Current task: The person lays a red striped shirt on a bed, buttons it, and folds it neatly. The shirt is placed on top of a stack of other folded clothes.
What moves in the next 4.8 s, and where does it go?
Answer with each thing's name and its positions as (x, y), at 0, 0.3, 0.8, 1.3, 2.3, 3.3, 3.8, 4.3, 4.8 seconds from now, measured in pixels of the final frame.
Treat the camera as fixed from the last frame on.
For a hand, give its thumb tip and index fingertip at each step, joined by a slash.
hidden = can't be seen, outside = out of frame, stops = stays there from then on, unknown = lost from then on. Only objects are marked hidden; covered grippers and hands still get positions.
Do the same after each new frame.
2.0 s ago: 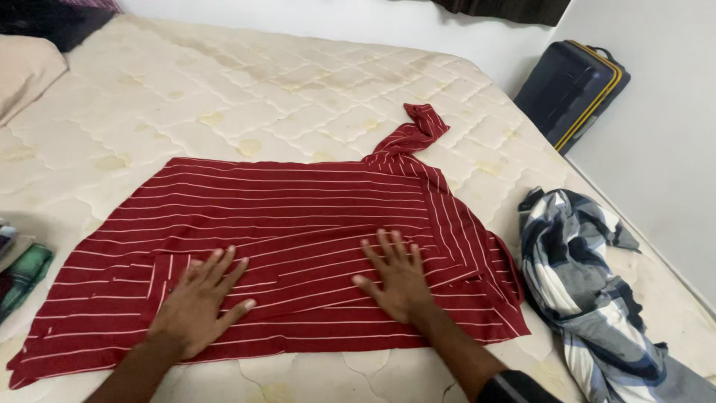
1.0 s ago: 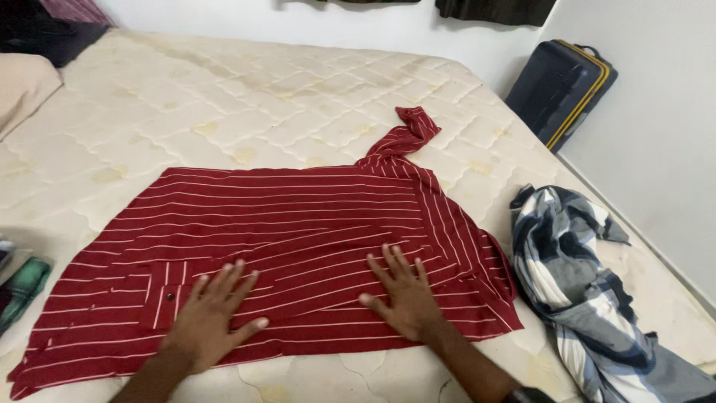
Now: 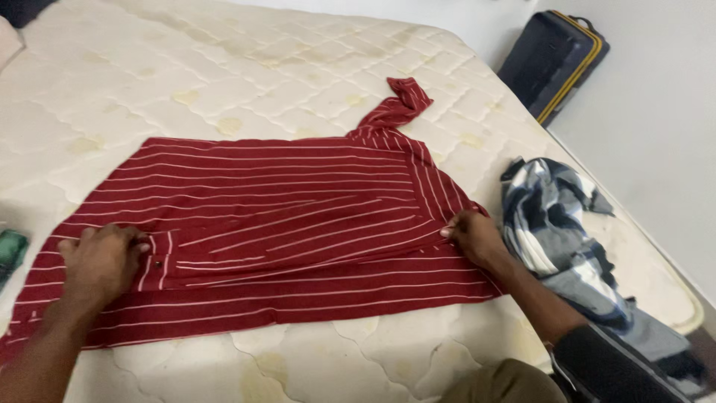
left hand: (145, 251)/(140, 243) (146, 244)/(143, 236) (98, 251)/(99, 239) (115, 244)/(109, 250) (73, 323)/(39, 305) (26, 328)/(21, 326) (15, 305)/(8, 318) (109, 301)/(79, 257) (85, 326)/(47, 280)
right hand: (442, 232)/(451, 231) (437, 229)/(445, 219) (362, 243)/(370, 212) (361, 248)/(369, 220) (368, 252)/(374, 224) (82, 321)/(99, 266) (77, 336)/(92, 284) (117, 286)/(138, 242) (362, 261)/(376, 224)

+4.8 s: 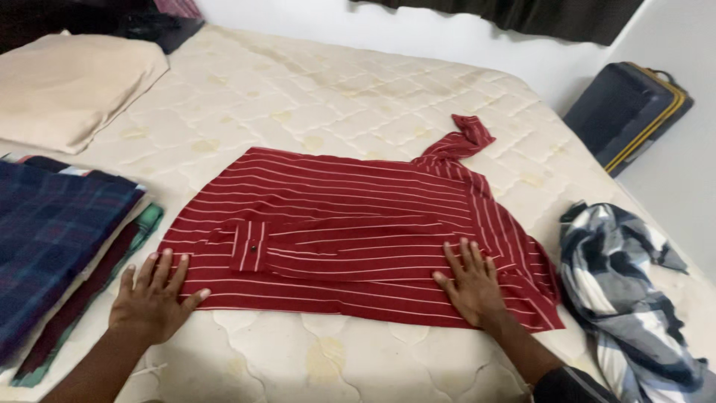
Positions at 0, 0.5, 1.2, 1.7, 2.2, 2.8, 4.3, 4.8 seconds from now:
red striped shirt: (352, 237) (352, 237) (352, 237) (352, 237) (352, 226) (357, 221) (355, 248) (355, 252)
left hand: (209, 292)/(186, 250) (238, 311)/(260, 294) (244, 321)/(235, 258) (220, 256)/(219, 226) (284, 170)/(297, 158) (282, 145)/(282, 144) (229, 187)/(229, 198) (206, 188)/(207, 197)
right hand: (435, 275)/(449, 243) (408, 330)/(404, 287) (436, 330)/(440, 282) (476, 253)/(487, 252) (453, 179)/(452, 168) (451, 170)/(456, 168) (494, 224)/(486, 215) (496, 250)/(493, 247)

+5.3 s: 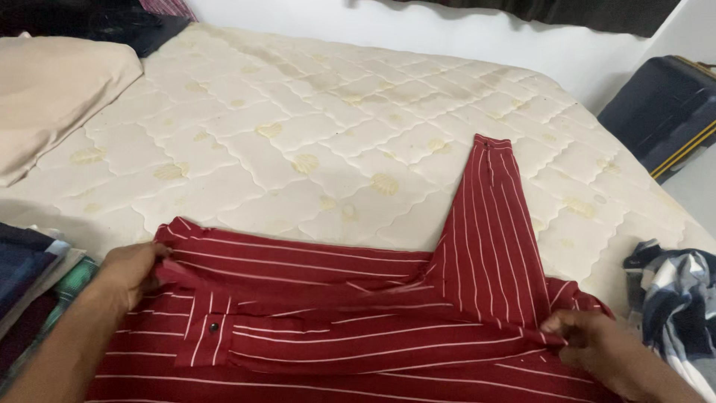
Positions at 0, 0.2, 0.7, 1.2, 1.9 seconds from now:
left hand: (164, 240)/(172, 247) (172, 230)/(160, 246) (158, 221)/(166, 232) (316, 256)/(309, 218) (337, 284)/(320, 238)
right hand: (557, 356)/(547, 339) (546, 365)/(549, 355) (537, 380)/(543, 363) (469, 269)/(476, 243) (492, 287)/(501, 255)

